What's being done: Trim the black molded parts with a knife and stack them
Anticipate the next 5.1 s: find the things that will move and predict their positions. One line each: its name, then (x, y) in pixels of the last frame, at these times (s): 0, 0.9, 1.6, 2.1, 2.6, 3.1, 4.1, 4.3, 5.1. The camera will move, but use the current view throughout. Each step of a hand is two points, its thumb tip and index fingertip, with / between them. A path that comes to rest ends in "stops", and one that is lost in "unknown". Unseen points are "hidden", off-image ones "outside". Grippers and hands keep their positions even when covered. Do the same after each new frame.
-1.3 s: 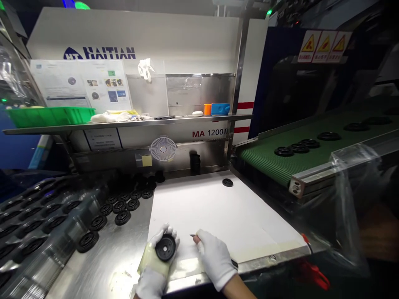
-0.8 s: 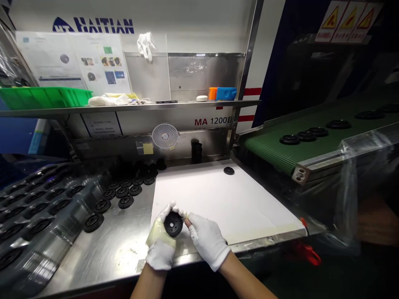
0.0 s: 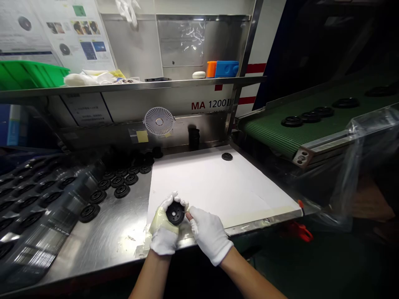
utility knife: (188, 214) (182, 221) (187, 219) (187, 220) (184, 222) (185, 220) (186, 224) (182, 235) (191, 230)
black round molded part: (175, 213) (173, 211) (176, 213) (176, 214) (173, 215) (174, 216) (174, 217) (172, 215) (167, 216)
left hand: (175, 197)/(174, 194) (172, 199)/(172, 192) (174, 199)/(174, 192) (174, 200)/(175, 194) (170, 200)/(168, 195) (170, 203)/(172, 193) (170, 205)/(172, 195) (169, 202)/(171, 194) (162, 205)/(166, 194)
right hand: (189, 214)/(190, 218) (185, 220)/(185, 225) (189, 220)/(188, 224) (189, 220)/(189, 224) (186, 224)/(185, 228) (187, 220)/(186, 225) (188, 225)/(187, 232) (184, 231)/(185, 245) (192, 227)/(192, 240)

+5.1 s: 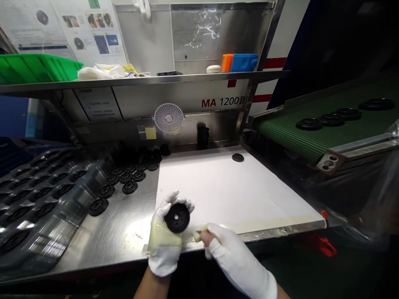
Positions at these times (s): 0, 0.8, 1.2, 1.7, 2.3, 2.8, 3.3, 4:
utility knife: (203, 235) (272, 237) (226, 222) (226, 224) (228, 224) (228, 226) (238, 223) (240, 236)
black round molded part: (177, 218) (193, 234) (194, 246) (195, 249) (196, 250) (195, 249) (192, 240) (196, 242)
left hand: (172, 206)/(175, 194) (183, 220)/(194, 212) (182, 221)/(203, 231) (186, 220)/(211, 245) (184, 219)/(214, 242) (184, 217)/(210, 246) (193, 240)/(194, 223) (201, 244)/(204, 230)
right hand: (204, 232)/(203, 245) (226, 225)/(220, 224) (197, 230)/(206, 253) (194, 234)/(204, 256) (197, 234)/(205, 258) (195, 233)/(204, 259) (215, 223)/(221, 231) (206, 236)/(214, 235)

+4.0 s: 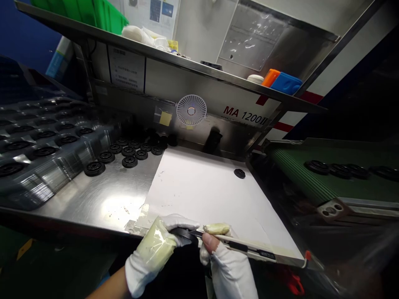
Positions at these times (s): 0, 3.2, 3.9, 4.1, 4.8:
utility knife: (236, 245) (179, 216) (162, 212) (171, 233) (187, 234)
black round molded part: (183, 234) (114, 167) stops
black round molded part: (317, 167) hidden (150, 205) (157, 214) (167, 212)
right hand: (202, 233)/(206, 235) (181, 219)/(177, 220) (162, 213)/(160, 217) (172, 235)/(170, 240) (190, 237)/(185, 238)

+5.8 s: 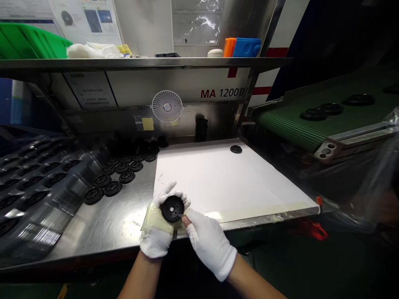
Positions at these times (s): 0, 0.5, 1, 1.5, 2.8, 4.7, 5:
utility knife: (185, 218) (184, 220) (184, 222) (185, 223) (192, 221) hidden (208, 235)
black round molded part: (173, 208) (175, 208) (178, 207) (178, 208) (180, 215) (186, 228) (183, 228)
left hand: (171, 195)/(173, 183) (171, 191)/(172, 186) (176, 196)/(172, 184) (176, 197)/(171, 183) (176, 201)/(180, 190) (190, 226)/(182, 216) (187, 228)/(178, 217)
right hand: (186, 216)/(185, 222) (186, 220)/(186, 226) (188, 222)/(187, 228) (189, 222)/(188, 230) (195, 224)/(194, 231) unknown

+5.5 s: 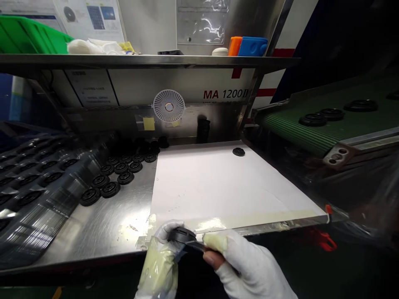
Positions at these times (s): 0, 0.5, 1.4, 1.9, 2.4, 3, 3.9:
utility knife: (211, 250) (211, 243) (246, 232) (244, 252) (240, 253) (241, 261) (241, 265)
black round molded part: (183, 236) (183, 238) (175, 236) (166, 246) (173, 242) stops
left hand: (188, 235)/(179, 224) (187, 237)/(187, 224) (172, 215)/(180, 207) (166, 214)/(189, 236) (170, 213)/(181, 211) (170, 217)/(182, 213) (167, 220)/(181, 216)
right hand: (213, 255)/(205, 250) (217, 244)/(209, 241) (236, 212)/(228, 203) (201, 235)/(195, 230) (193, 237)/(192, 237) (196, 236)/(200, 240) (195, 238)/(199, 245)

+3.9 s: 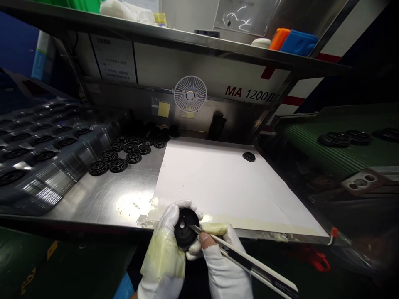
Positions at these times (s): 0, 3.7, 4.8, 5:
utility knife: (246, 262) (196, 211) (191, 210) (191, 212)
black round molded part: (186, 228) (117, 175) stops
black round molded part: (334, 140) (173, 208) (176, 203) (175, 203)
left hand: (176, 205)/(188, 204) (176, 189)/(177, 189) (180, 189)/(181, 181) (177, 186)/(179, 183)
right hand: (202, 227)/(203, 235) (199, 210)/(198, 219) (196, 213)/(193, 218) (195, 212)/(193, 219)

